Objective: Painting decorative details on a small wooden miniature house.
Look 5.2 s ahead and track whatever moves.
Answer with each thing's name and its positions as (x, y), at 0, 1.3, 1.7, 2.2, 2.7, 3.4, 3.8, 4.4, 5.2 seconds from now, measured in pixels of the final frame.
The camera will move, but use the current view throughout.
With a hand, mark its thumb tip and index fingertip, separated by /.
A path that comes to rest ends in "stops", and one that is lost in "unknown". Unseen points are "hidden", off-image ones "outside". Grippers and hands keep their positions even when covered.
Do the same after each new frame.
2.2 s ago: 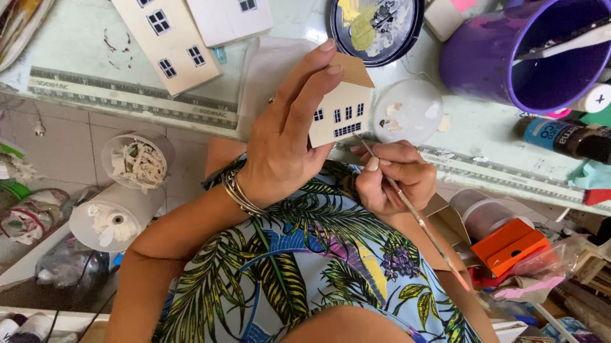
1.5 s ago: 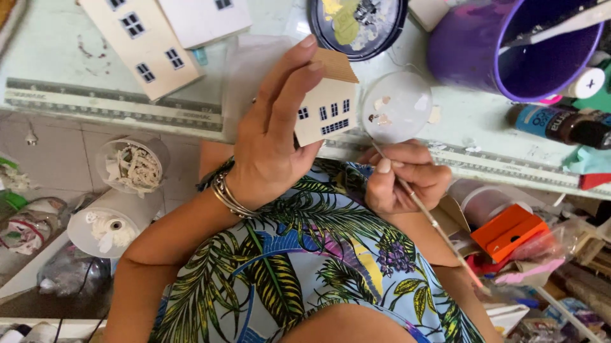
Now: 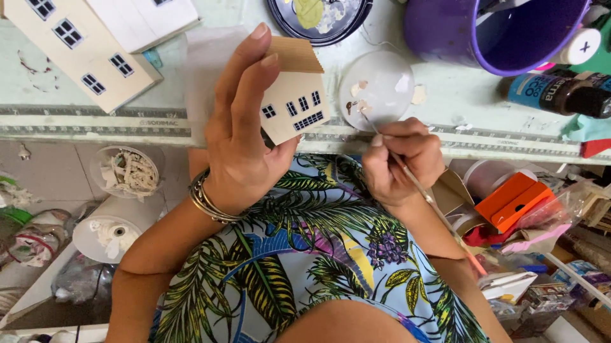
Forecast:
thin paintbrush with pink handle end: (423, 193) (422, 193) (414, 201) (417, 193) (426, 190) (413, 193) (416, 198) (438, 188) (396, 208)
left hand: (292, 99)/(269, 65) (299, 97)/(270, 66) (299, 94)/(267, 65) (302, 98)/(268, 63) (300, 97)/(267, 64) (293, 96)/(269, 65) (292, 96)/(269, 63) (291, 104)/(267, 65) (281, 104)/(266, 71)
right hand: (378, 134)/(391, 146) (377, 134)/(392, 147) (376, 144)/(381, 149) (386, 141)/(390, 147) (383, 133)/(394, 144) (379, 140)/(385, 143) (382, 144)/(382, 147) (390, 134)/(401, 141) (349, 167)/(353, 168)

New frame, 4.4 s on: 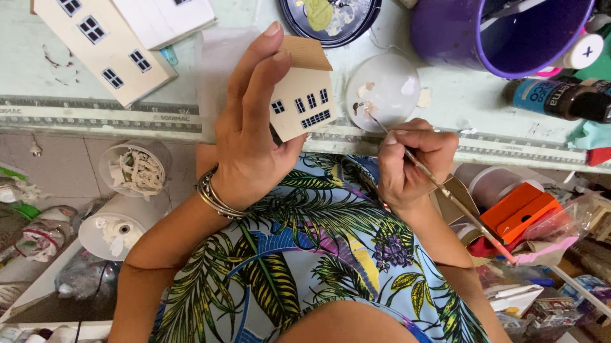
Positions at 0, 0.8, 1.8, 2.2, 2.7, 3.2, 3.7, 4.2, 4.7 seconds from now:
thin paintbrush with pink handle end: (442, 189) (401, 206) (385, 208) (385, 207) (388, 207) (388, 207) (392, 206) (397, 204) (402, 203)
left hand: (300, 103)/(279, 63) (290, 102)/(279, 68) (283, 107)/(281, 67) (283, 102)/(280, 67) (287, 99)/(280, 67) (285, 100)/(282, 66) (289, 98)/(281, 68) (292, 100)/(282, 66) (298, 103)/(282, 66)
right hand: (396, 135)/(406, 141) (355, 165)/(359, 166) (334, 164)/(339, 166) (334, 161)/(343, 165) (335, 162)/(344, 164) (335, 163)/(347, 164) (337, 158)/(349, 163) (344, 155)/(353, 165) (349, 152)/(364, 160)

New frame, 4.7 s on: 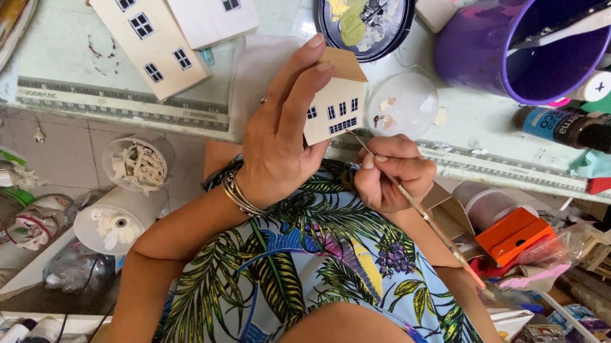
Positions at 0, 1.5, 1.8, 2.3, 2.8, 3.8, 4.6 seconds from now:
cream miniature house with brown roof: (334, 96) (324, 106) (322, 108) (324, 93) (330, 96) stops
thin paintbrush with pink handle end: (417, 209) (413, 214) (405, 221) (420, 216) (447, 207) (431, 200) (445, 201)
left hand: (325, 108)/(323, 72) (313, 146)/(312, 74) (308, 142)/(310, 74) (318, 102)/(316, 62) (316, 109)/(322, 70) (319, 107)/(326, 71) (324, 104)/(327, 70)
right hand: (370, 158)/(383, 166) (378, 174)/(397, 180) (385, 184)/(400, 187) (378, 175)/(394, 178) (410, 153)/(420, 165) (391, 149)/(397, 157) (407, 151)/(413, 160)

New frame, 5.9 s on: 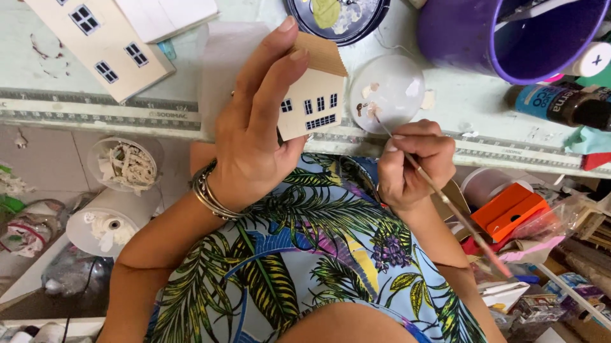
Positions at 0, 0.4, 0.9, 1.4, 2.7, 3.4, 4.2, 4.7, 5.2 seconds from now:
thin paintbrush with pink handle end: (442, 195) (439, 212) (400, 209) (402, 208) (406, 211) (408, 214) (369, 216) stops
left hand: (298, 98)/(297, 62) (299, 99)/(301, 61) (293, 102)/(296, 62) (292, 100)/(297, 60) (290, 101)/(298, 61) (290, 103)/(297, 62) (271, 120)/(295, 65) stops
right hand: (397, 141)/(401, 145) (395, 155)/(413, 163) (356, 161)/(366, 164) (357, 154)/(366, 159) (360, 157)/(375, 163) (361, 158)/(377, 168) (327, 168)/(334, 170) stops

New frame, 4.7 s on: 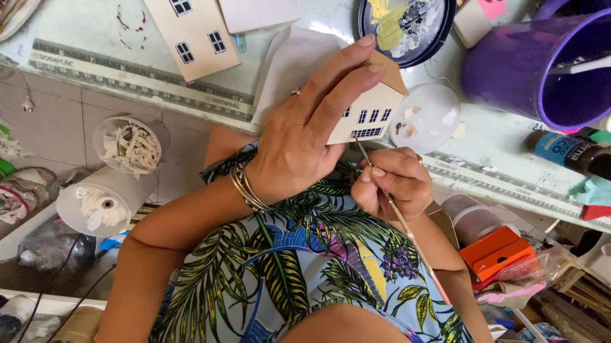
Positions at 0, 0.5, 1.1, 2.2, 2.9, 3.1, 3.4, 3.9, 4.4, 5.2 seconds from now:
thin paintbrush with pink handle end: (402, 220) (402, 221) (403, 223) (407, 220) (403, 219) (404, 222) (405, 224) (407, 225) (577, 231) (607, 202)
left hand: (319, 119)/(375, 71) (322, 121)/(373, 73) (322, 118)/(372, 70) (323, 125)/(373, 72) (319, 123)/(374, 71) (321, 122)/(374, 72) (327, 119)/(374, 71) (328, 116)/(374, 70) (354, 115)/(375, 71) (365, 122)/(375, 73)
right hand: (364, 173)/(372, 173) (364, 172)/(375, 175) (364, 174)/(381, 181) (368, 171)/(373, 172) (366, 171)/(374, 172) (367, 174)/(379, 177) (364, 175)/(378, 179) (366, 175)/(380, 181) (566, 214)/(577, 209) (599, 148)/outside

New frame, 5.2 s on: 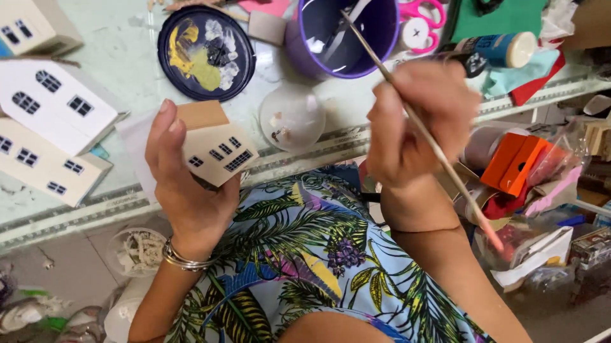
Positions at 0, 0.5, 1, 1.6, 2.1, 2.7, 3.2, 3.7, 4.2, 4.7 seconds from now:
thin paintbrush with pink handle end: (422, 131) (373, 169) (361, 168) (370, 167) (382, 156) (363, 178) (368, 175) (361, 172) (363, 170) (370, 175)
left hand: (233, 151)/(175, 127) (221, 143)/(174, 126) (214, 142)/(177, 122) (220, 142)/(178, 123) (221, 147)/(177, 123) (221, 145)/(177, 125) (222, 149)/(178, 124) (224, 145)/(177, 125) (223, 148)/(178, 124) (220, 143)/(178, 122)
right hand: (391, 84)/(400, 80) (329, 154)/(343, 154) (316, 156)/(326, 152) (327, 148)/(335, 148) (337, 136)/(354, 139) (325, 161)/(331, 160) (329, 156)/(332, 157) (321, 158)/(325, 157) (323, 159)/(327, 156) (331, 155)/(334, 157)

